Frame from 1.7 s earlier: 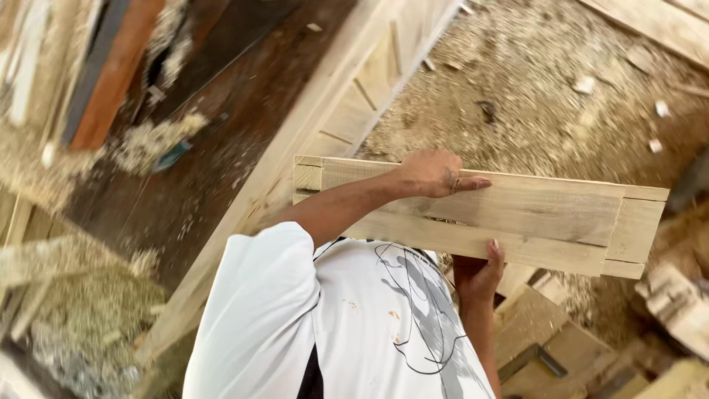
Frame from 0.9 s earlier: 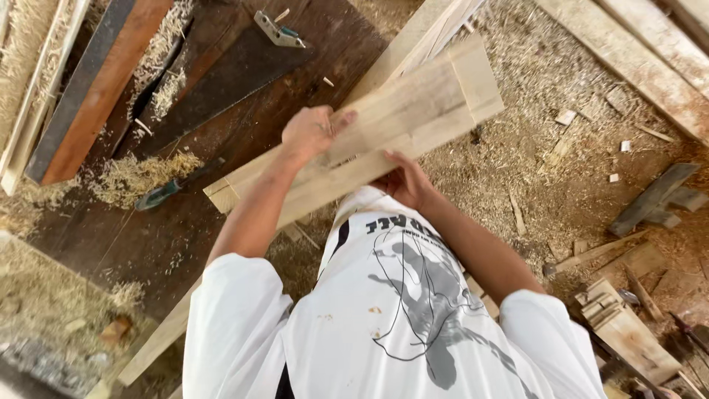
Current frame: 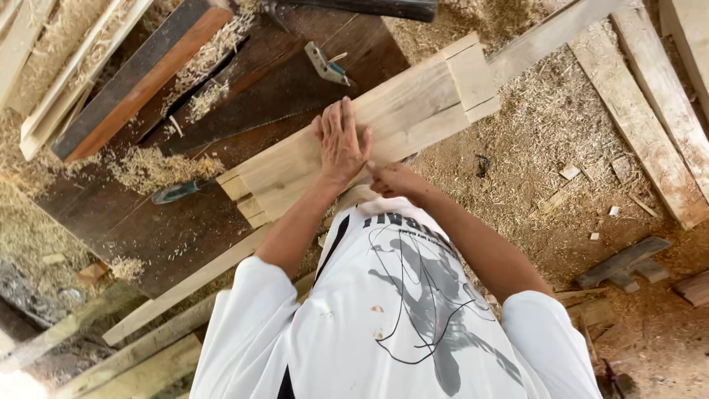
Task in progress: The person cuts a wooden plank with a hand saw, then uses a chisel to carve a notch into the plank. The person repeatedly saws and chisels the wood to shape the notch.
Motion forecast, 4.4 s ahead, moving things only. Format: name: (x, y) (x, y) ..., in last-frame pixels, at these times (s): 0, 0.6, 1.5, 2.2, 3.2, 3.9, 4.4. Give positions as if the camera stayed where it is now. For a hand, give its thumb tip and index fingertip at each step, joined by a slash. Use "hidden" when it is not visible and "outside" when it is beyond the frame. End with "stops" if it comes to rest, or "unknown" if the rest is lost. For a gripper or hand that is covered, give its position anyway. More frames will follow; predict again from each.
pale wooden plank with notched ends: (360, 131) (379, 142) (373, 138) (373, 138) (395, 127) (393, 143) (402, 143)
hand saw: (266, 98) (265, 103) (433, 37) (589, 132) (523, 151) (477, 104) (485, 94)
left hand: (372, 126)/(346, 91) (392, 145)/(383, 112) (243, 147)/(246, 133) (228, 142)/(222, 124) (448, 42)/(435, 64) (438, 61)/(429, 83) (439, 64)/(433, 78)
right hand: (362, 159)/(363, 181) (324, 85)/(336, 45) (526, 85)/(548, 77) (599, 210)/(628, 202) (532, 198)/(549, 166) (516, 194)/(521, 147) (526, 178)/(543, 124)

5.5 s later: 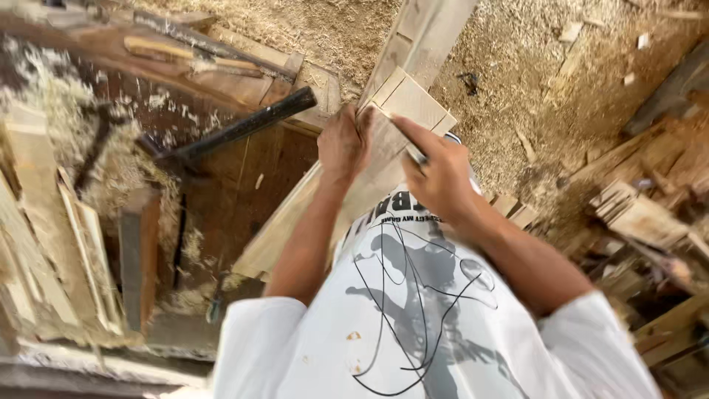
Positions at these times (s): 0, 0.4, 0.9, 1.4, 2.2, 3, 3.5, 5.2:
pale wooden plank with notched ends: (354, 183) (343, 168) (319, 178) (332, 177) (342, 179) (313, 177) (310, 170) hidden
hand saw: (374, 107) (572, 115) (491, 179) (457, 181) (456, 179) (444, 188) (466, 217) (564, 203)
left hand: (372, 116)/(354, 115) (366, 142)/(332, 108) (389, 152)/(367, 117) (387, 163)/(383, 129) (395, 176)/(400, 149) (367, 158)/(367, 125) (359, 147)/(354, 116) unknown
right hand: (412, 155)/(405, 122) (568, 188)/(594, 172) (533, 255)/(543, 238) (521, 282)/(526, 265) (477, 253)/(491, 230) (468, 254)/(481, 233) (504, 286)/(512, 266) (531, 274)/(558, 281)

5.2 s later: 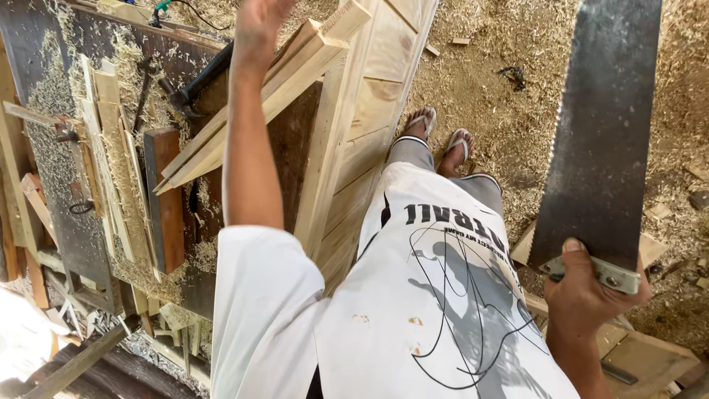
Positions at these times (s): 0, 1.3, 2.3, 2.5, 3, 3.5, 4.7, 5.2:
pale wooden plank with notched ends: hidden (301, 138) (315, 128) (313, 124) (322, 120) (327, 126) (322, 120) (329, 129)
hand saw: (604, 133) (423, 81) (349, 49) (376, 86) (301, 12) (370, 89) (353, 67) (353, 64)
right hand: (573, 246)/(623, 258) (481, 180)/(479, 140) (399, 142)/(386, 92) (432, 179)/(416, 127) (357, 80)/(335, 38) (425, 191)/(415, 129) (414, 148)/(389, 95) (411, 147)/(386, 89)

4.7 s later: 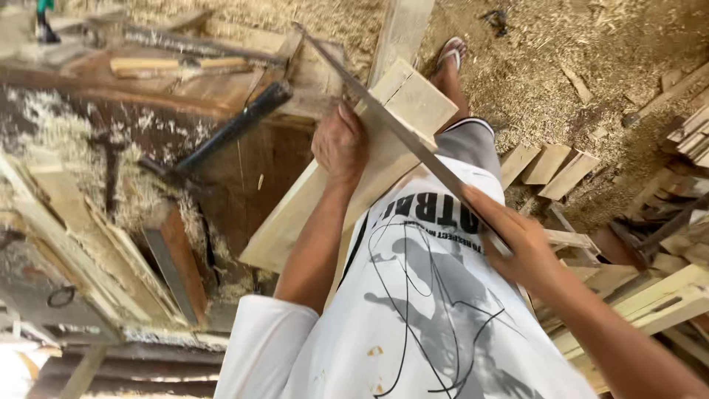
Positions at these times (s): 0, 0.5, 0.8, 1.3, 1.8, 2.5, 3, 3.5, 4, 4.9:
pale wooden plank with notched ends: (352, 168) (355, 170) (356, 167) (355, 167) (342, 166) (346, 179) (345, 184) (335, 181) (336, 179) (351, 190)
hand saw: (399, 131) (405, 136) (311, 52) (467, 144) (486, 118) (450, 138) (493, 167) (490, 164) (478, 168) (482, 179)
left hand: (342, 104)/(349, 111) (341, 105)/(348, 115) (345, 107)/(344, 109) (351, 102)/(350, 103) (358, 132)/(320, 109) (387, 127)/(350, 103) (380, 130)/(345, 108) (375, 134)/(342, 108) (367, 134)/(352, 108) (383, 139)/(370, 115)
right hand: (480, 221)/(461, 182) (484, 228)/(464, 186) (390, 141)/(371, 99) (512, 222)/(507, 192) (530, 213)/(545, 183) (578, 229)/(571, 201) (642, 245)/(631, 223) (629, 247)/(615, 219) (585, 239)/(577, 215) (553, 235)/(543, 207)

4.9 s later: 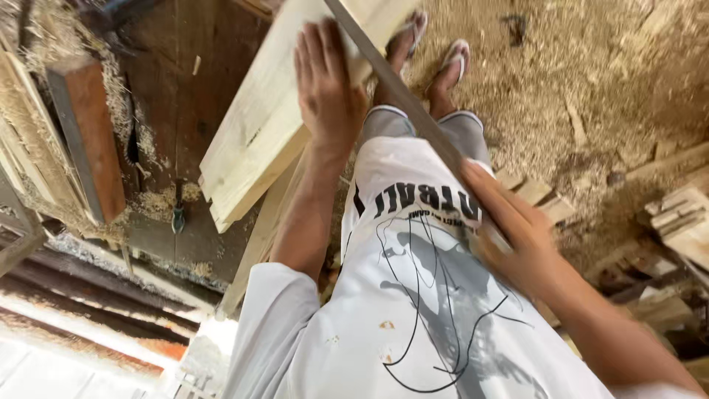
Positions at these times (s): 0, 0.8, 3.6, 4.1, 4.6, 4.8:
pale wooden plank with notched ends: (288, 105) (271, 75) hidden hidden (251, 101) (251, 101)
hand saw: (404, 100) (308, 3) (375, 89) (568, 113) (556, 120) (577, 102)
small wood offcut: hidden hidden hidden hidden (332, 56) (411, 115)
left hand: (340, 64)/(327, 22) (329, 64)/(311, 20) unknown
right hand: (463, 192)/(454, 143) (383, 88)/(365, 54) (424, 143)/(423, 125) (539, 180)/(546, 176) (527, 186)/(533, 178) (546, 171)/(554, 166)

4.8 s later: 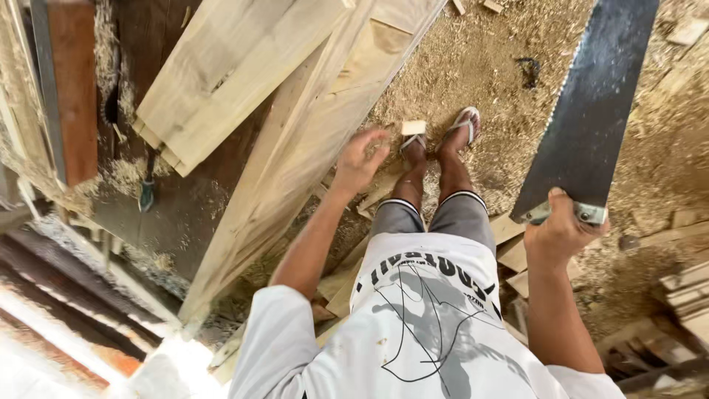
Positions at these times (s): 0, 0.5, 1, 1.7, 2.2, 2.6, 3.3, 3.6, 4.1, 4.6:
pale wooden plank with notched ends: (238, 61) (236, 52) (244, 84) (266, 137) (279, 137) (276, 78) (250, 85) (265, 63) (272, 73) (270, 72)
hand saw: (589, 111) (554, 25) outside outside (536, 6) (526, 32) (393, 30) (365, 26) (338, 37) outside
small wood offcut: (413, 127) (401, 114) (401, 114) (401, 114) (401, 114) (401, 114) hidden hidden hidden hidden
left hand: (384, 139)/(386, 131) (279, 17)/(339, 17) (334, 53)/(372, 50) (236, 171)/(264, 159) (236, 142)/(242, 169) (231, 51)/(227, 81) outside outside outside outside/(292, 4)
right hand: (552, 188)/(560, 182) (537, 161)/(576, 145) (578, 130)/(634, 104) (573, 107)/(647, 71) (553, 117)/(608, 92) (517, 167)/(563, 163) (464, 158)/(464, 108) (449, 161)/(438, 107) (414, 179)/(400, 116) (328, 56)/outside

